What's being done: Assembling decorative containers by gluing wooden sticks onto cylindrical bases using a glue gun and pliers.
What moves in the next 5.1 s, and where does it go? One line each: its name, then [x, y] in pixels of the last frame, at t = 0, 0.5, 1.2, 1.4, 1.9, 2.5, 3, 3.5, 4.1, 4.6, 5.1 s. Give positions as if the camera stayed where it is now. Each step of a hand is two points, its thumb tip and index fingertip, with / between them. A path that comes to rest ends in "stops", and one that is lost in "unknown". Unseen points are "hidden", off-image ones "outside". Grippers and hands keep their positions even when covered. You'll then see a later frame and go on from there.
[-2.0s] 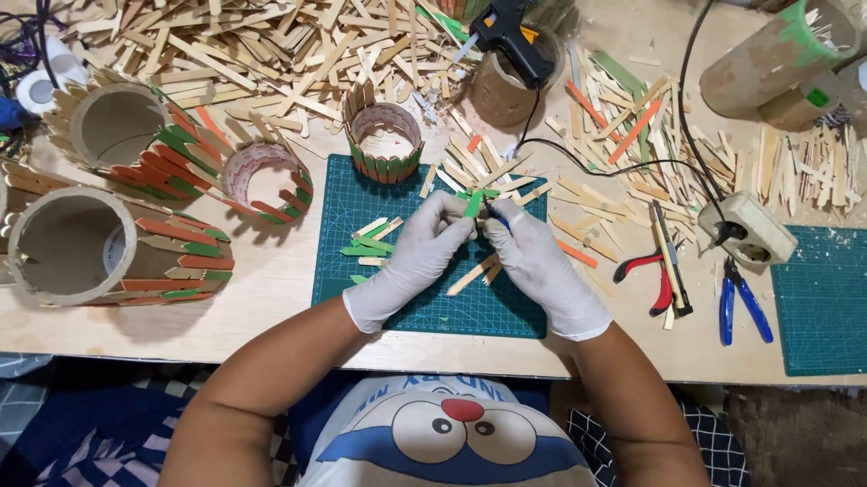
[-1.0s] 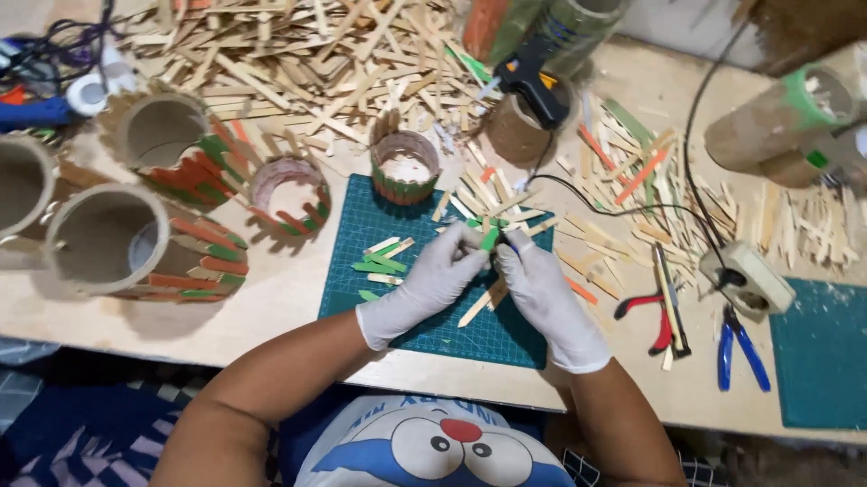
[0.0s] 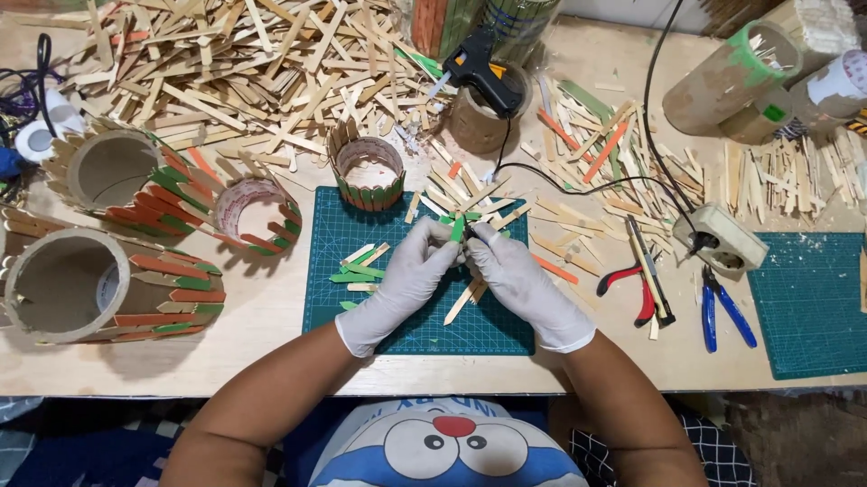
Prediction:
blue-handled cutting pliers: [475, 234] [480, 238] [491, 252] [486, 250] [490, 259] [487, 258] [485, 258] [486, 259] [485, 258] stops
short green wooden stick: [458, 230] [459, 232] [440, 234] [443, 239] stops
left hand: [458, 245]/[456, 237] [458, 246]/[456, 239] [439, 229]/[443, 228] [441, 233]/[441, 236] [442, 236]/[443, 241] stops
right hand: [473, 231]/[462, 243] [473, 235]/[472, 244] [485, 253]/[476, 249] [482, 253]/[473, 252] [478, 259]/[471, 254] [476, 259]/[468, 253] [474, 262]/[467, 256] [478, 263]/[472, 261] stops

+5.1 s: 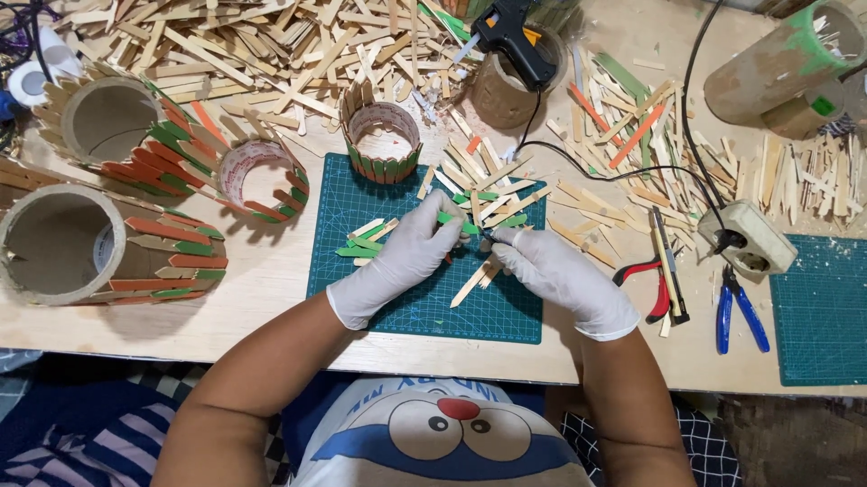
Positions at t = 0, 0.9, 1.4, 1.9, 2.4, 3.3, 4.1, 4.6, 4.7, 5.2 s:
blue-handled cutting pliers: [493, 239] [506, 248] [504, 248] [502, 248] [498, 247] [495, 243] [487, 233] [508, 227] [521, 227] [568, 275]
short green wooden stick: [459, 223] [460, 221] [461, 225] [460, 225] [458, 225] [457, 221] [452, 217] [459, 217] [458, 211] [445, 208]
left hand: [456, 220]/[460, 223] [456, 215]/[459, 220] [460, 220]/[462, 222] [457, 221]/[459, 223] [458, 221]/[459, 222] [454, 216]/[457, 220] [451, 213]/[453, 216] [461, 216]/[461, 209] [462, 212]/[466, 205] [412, 222]/[419, 207]
right hand: [495, 245]/[484, 243] [497, 259]/[482, 241] [493, 256]/[479, 234] [495, 253]/[480, 230] [497, 259]/[484, 235] [498, 251]/[483, 234] [483, 240]/[492, 236] [495, 229]/[496, 221] [506, 230]/[503, 212] [550, 283]/[542, 248]

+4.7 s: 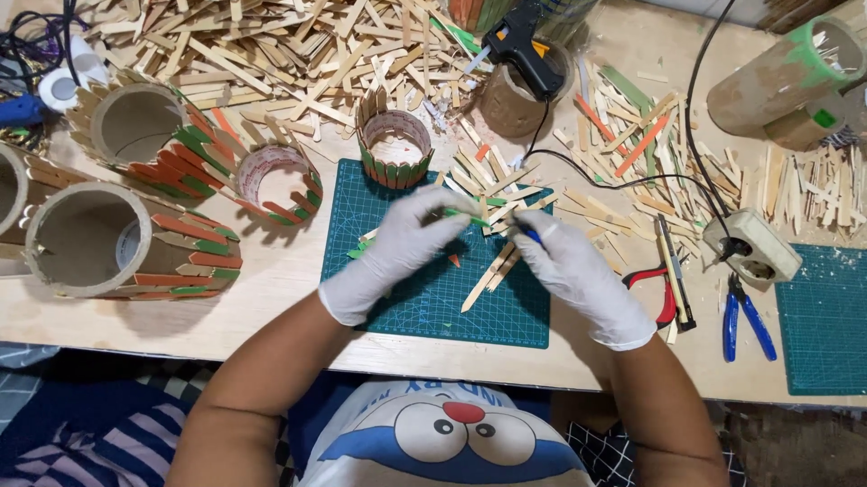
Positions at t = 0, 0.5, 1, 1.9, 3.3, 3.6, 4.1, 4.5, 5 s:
blue-handled cutting pliers: [528, 233] [575, 279] [574, 233] [565, 268] [572, 253] [552, 259] [526, 257] [521, 238] [516, 241]
short green wooden stick: [467, 216] [454, 214] [473, 220] [515, 232] [490, 226] [495, 221] [478, 201] [495, 213] [498, 219]
left hand: [471, 218]/[475, 210] [421, 227]/[429, 212] [481, 212]/[492, 206] [491, 232]/[493, 235] [487, 215]/[474, 166] [488, 211]/[489, 191] [482, 202]/[482, 167] [493, 217]/[489, 198] [496, 229]/[498, 208]
right hand: [513, 236]/[510, 219] [557, 288]/[549, 254] [594, 238]/[548, 222] [574, 292]/[527, 259] [549, 254]/[533, 241] [531, 266]/[512, 250] [510, 268]/[501, 241] [504, 238]/[498, 220] [502, 238]/[497, 232]

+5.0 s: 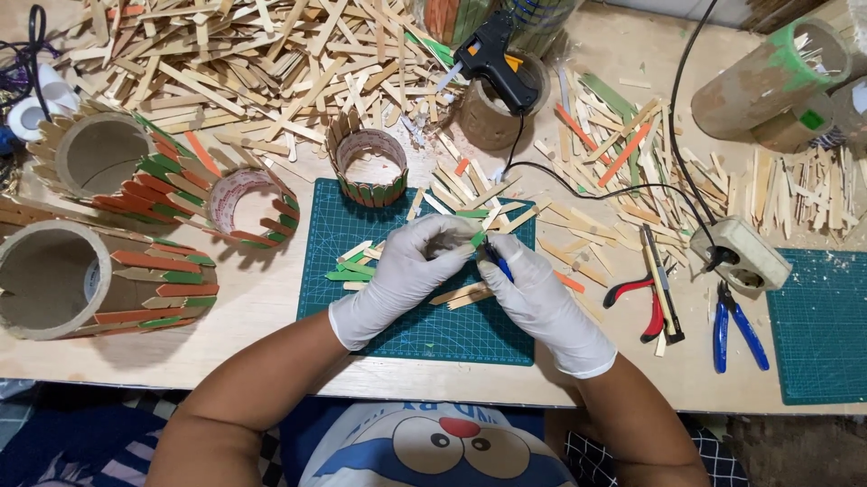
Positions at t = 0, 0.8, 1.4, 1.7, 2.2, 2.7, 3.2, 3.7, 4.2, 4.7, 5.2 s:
blue-handled cutting pliers: [497, 260] [497, 260] [498, 258] [497, 258] [500, 258] [498, 255] [498, 255] [496, 252] [509, 247] [506, 257] [499, 261]
short green wooden stick: [477, 239] [475, 239] [476, 240] [476, 240] [478, 239] [479, 239] [479, 239] [479, 240] [472, 240] [457, 231] [464, 243]
left hand: [475, 249]/[477, 228] [476, 250]/[477, 230] [480, 249]/[481, 231] [477, 251]/[480, 233] [478, 249]/[482, 234] [479, 250]/[485, 232] [478, 247]/[474, 223] [478, 248]/[472, 232] [468, 240]/[470, 234] [450, 227]/[461, 215] [459, 233]/[471, 210]
right hand: [483, 258]/[478, 251] [481, 259]/[479, 247] [482, 255]/[479, 248] [485, 255]/[476, 254] [485, 252]/[480, 247] [484, 255]/[485, 251] [486, 257]/[488, 255] [489, 251]/[485, 249] [495, 243]/[497, 232] [496, 258]/[489, 245] [493, 265]/[486, 255]

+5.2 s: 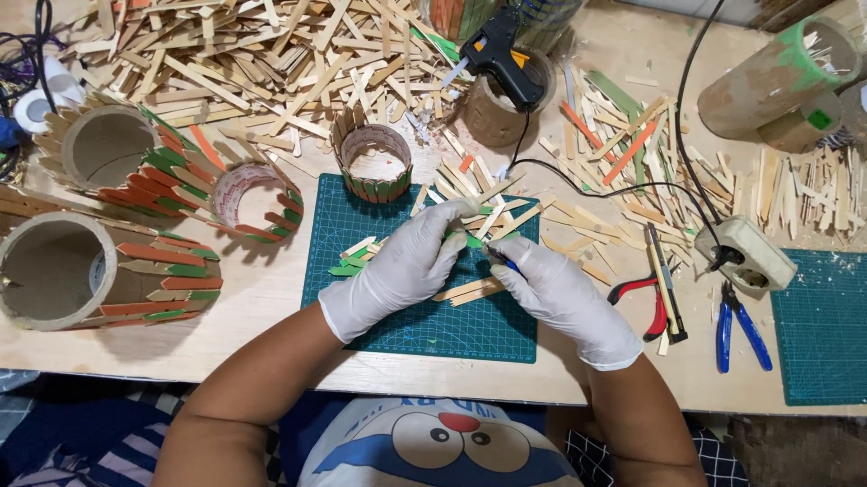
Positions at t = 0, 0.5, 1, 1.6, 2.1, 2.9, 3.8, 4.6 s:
left hand: [464, 231]/[477, 208] [466, 241]/[484, 215] [467, 241]/[489, 217] [465, 242]/[491, 219] [461, 244]/[491, 218] [463, 241]/[489, 213] stops

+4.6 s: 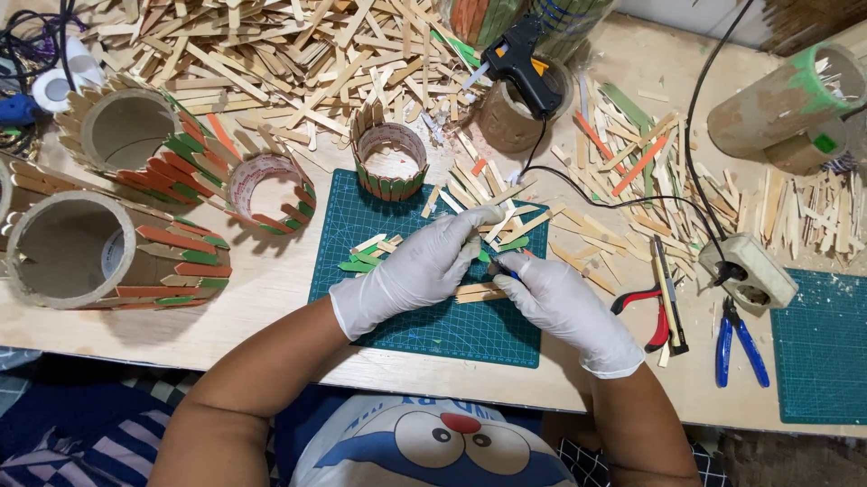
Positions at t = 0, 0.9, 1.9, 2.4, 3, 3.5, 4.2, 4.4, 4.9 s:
blue-handled cutting pliers: [505, 271] [502, 267] [522, 250] [527, 255] stops
short green wooden stick: [481, 256] [479, 252] [471, 234] [476, 243] [480, 250] [482, 255] stops
left hand: [473, 243]/[502, 214] [475, 242]/[500, 212] [465, 229]/[472, 170] [469, 235]/[478, 177] [476, 243]/[484, 187] [483, 246]/[493, 188] [483, 250]/[490, 194] [485, 250]/[491, 193] [490, 255]/[486, 197]
right hand: [504, 275]/[498, 268] [497, 277]/[495, 262] [513, 255]/[516, 252] [519, 260]/[517, 256] [515, 267]/[511, 253] [517, 275]/[526, 248] [525, 277]/[532, 250] [521, 275]/[527, 253] [525, 276]/[536, 252]

